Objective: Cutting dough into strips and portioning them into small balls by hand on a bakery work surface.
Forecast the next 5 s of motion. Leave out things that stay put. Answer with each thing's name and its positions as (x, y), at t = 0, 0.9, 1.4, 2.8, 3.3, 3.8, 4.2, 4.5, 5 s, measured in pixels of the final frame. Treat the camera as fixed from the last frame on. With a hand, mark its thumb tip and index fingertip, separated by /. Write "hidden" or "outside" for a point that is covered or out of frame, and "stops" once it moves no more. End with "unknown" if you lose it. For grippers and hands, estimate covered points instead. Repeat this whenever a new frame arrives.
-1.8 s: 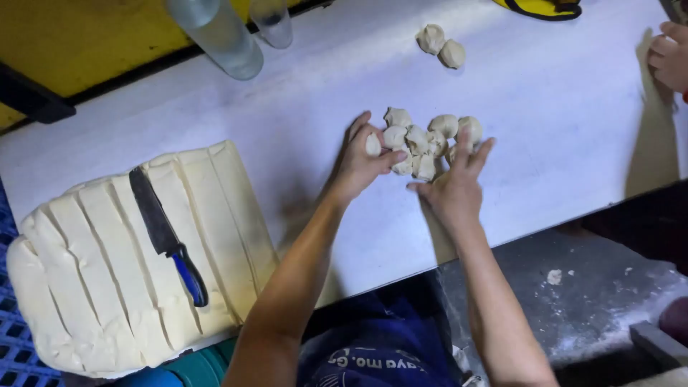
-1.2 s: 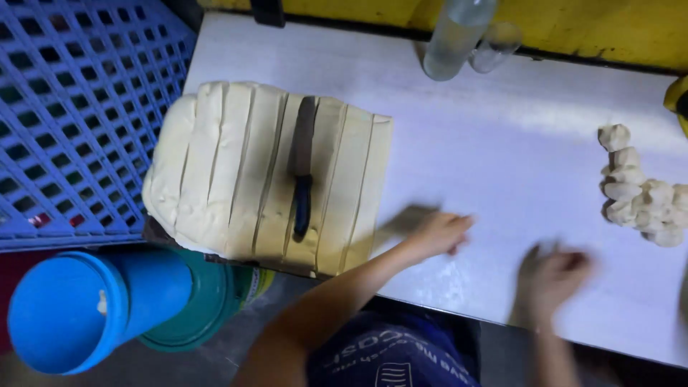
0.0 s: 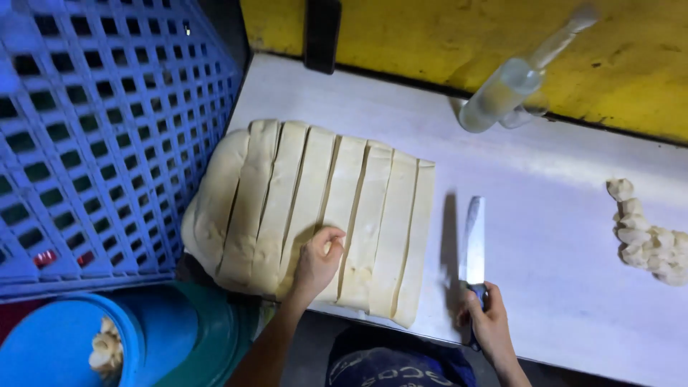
knife with blue and black handle: (474, 269) (467, 280) (416, 217) (388, 265) (393, 186) (364, 354) (384, 339) (360, 218) (350, 229)
left hand: (337, 242)/(344, 235) (360, 276)/(362, 266) (345, 261)/(350, 253) (349, 293)/(356, 278) (344, 285)/(347, 270) (345, 313)/(354, 281) (337, 297)/(338, 278) (316, 284)/(319, 274) (314, 293)/(313, 271)
right hand: (468, 293)/(472, 284) (463, 291)/(459, 297) (406, 219)/(418, 186) (382, 279)/(396, 241) (384, 196)/(390, 163) outside/(367, 333) outside/(391, 329) (345, 227)/(358, 195) (338, 234)/(352, 198)

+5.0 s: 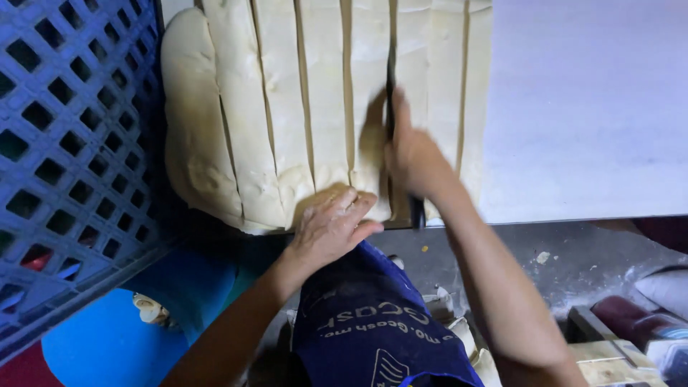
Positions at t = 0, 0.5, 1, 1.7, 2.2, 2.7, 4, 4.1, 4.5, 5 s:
knife with blue and black handle: (392, 129) (411, 282) (377, 176) (353, 201) (385, 309) (446, 166) (314, 125) stops
long strip of dough: (474, 105) (474, 105) (474, 105) (474, 105) (474, 105) (474, 105) (459, 122) (453, 121) (471, 122) (486, 191)
left hand: (379, 223)/(372, 200) (380, 227)/(375, 200) (342, 227)/(336, 214) (328, 234)/(320, 210) (333, 237)/(325, 206) (421, 285)/(408, 276) (475, 160)/(457, 167) (455, 131)/(450, 134) (502, 25)/(515, 10) (635, 212)/(663, 197)
right hand: (394, 146)/(400, 89) (432, 334)/(420, 275) (379, 213)/(386, 153) (339, 222)/(342, 164) (390, 339)/(376, 284) (454, 170)/(444, 169) (476, 54)/(478, 9) (460, 25)/outside (479, 57)/(497, 23) (459, 164)/(450, 146)

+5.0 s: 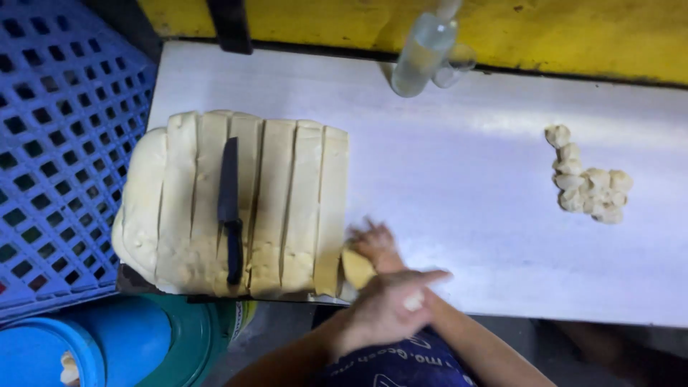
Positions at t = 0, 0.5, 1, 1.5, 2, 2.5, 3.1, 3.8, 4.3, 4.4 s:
long strip of dough: (360, 271) (434, 226) (439, 216) (438, 239) (455, 230) (463, 228) (401, 256) (402, 258) (404, 257) (404, 251)
left hand: (423, 289)/(439, 277) (380, 228)/(377, 204) (433, 202)/(415, 198) (422, 228)/(430, 205) (436, 242)/(440, 213) (454, 229)/(441, 207) (421, 277)/(430, 255) (428, 286)/(431, 250) (450, 287)/(458, 250) (453, 289)/(463, 250)
right hand: (361, 250)/(353, 234) (453, 266)/(451, 230) (418, 223)/(438, 209) (416, 247)/(425, 220) (446, 257)/(460, 220) (474, 238)/(479, 219) (424, 278)/(431, 255) (439, 284)/(451, 258) (467, 288)/(494, 268) (466, 286)/(491, 268)

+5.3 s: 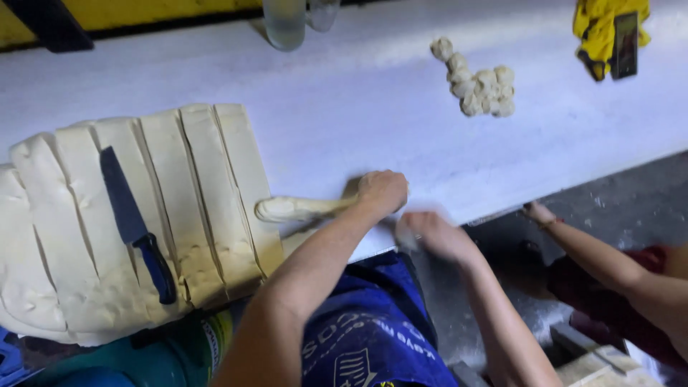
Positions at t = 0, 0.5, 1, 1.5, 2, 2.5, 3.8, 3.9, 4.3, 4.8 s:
long strip of dough: (331, 206) (323, 197) (320, 204) (311, 204) (308, 201) (303, 205) (301, 197) (297, 192) (344, 193) (343, 192)
left hand: (394, 189)/(394, 187) (378, 204)/(377, 188) (382, 177)/(378, 177) (358, 209)/(355, 181) (370, 191)/(367, 175) (343, 210)/(343, 189) (333, 215)/(319, 168) (320, 210)/(301, 178) (374, 198)/(359, 178) (367, 198)/(362, 180)
right hand: (402, 219)/(397, 226) (392, 175)/(387, 178) (376, 235)/(371, 242) (363, 174)/(358, 185) (363, 232)/(361, 226) (349, 176)/(351, 190) (353, 181)/(362, 145) (347, 192)/(343, 159) (381, 196)/(372, 172) (375, 174)/(370, 169)

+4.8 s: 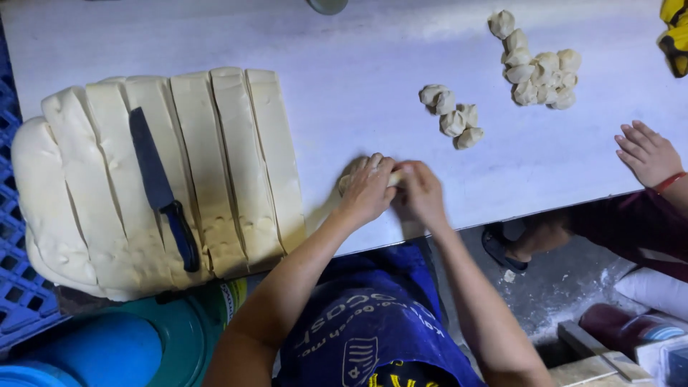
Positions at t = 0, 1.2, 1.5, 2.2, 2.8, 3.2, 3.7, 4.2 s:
long strip of dough: (372, 181) (354, 181) (373, 170) (360, 179) (390, 178) (372, 135) (379, 173) (388, 179)
left hand: (396, 190)/(394, 170) (366, 200)/(367, 162) (386, 168)/(382, 166) (357, 189)/(360, 163) (397, 186)/(395, 177) (388, 142)/(371, 127) (390, 189)/(394, 169) (396, 195)/(395, 174)
right hand: (409, 166)/(403, 160) (373, 162)/(373, 172) (394, 180)/(394, 187) (371, 191)/(376, 171) (406, 157)/(405, 168) (394, 239)/(392, 229) (404, 159)/(393, 163) (401, 164)/(397, 170)

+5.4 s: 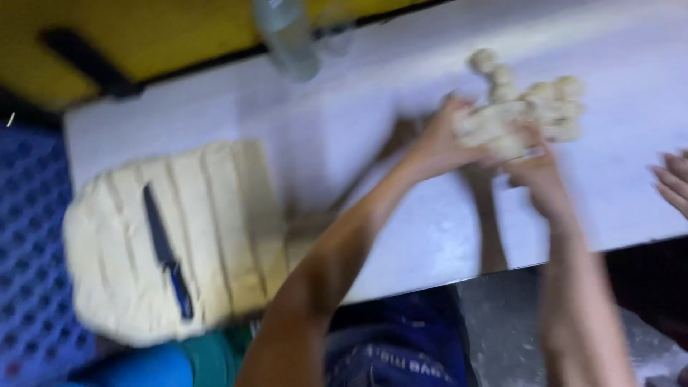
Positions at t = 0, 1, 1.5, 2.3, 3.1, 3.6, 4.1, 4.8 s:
long strip of dough: (262, 215) (274, 217) (259, 224) (259, 296) (385, 214) (391, 232) (384, 210) (349, 218)
bunch of small dough balls: (495, 129) (539, 111) stops
left hand: (488, 152)/(471, 109) (191, 277)/(195, 262) (219, 171)/(216, 166) (100, 333)/(125, 262) (356, 195)/(350, 170) (351, 222)/(341, 223) (404, 214)/(389, 219) (360, 212)/(354, 195)
right hand: (489, 156)/(513, 121) (216, 170)/(195, 153) (228, 217)/(236, 177) (275, 359)/(277, 303) (363, 206)/(364, 188) (362, 236)/(370, 216) (425, 243)/(437, 222) (370, 206)/(373, 183)

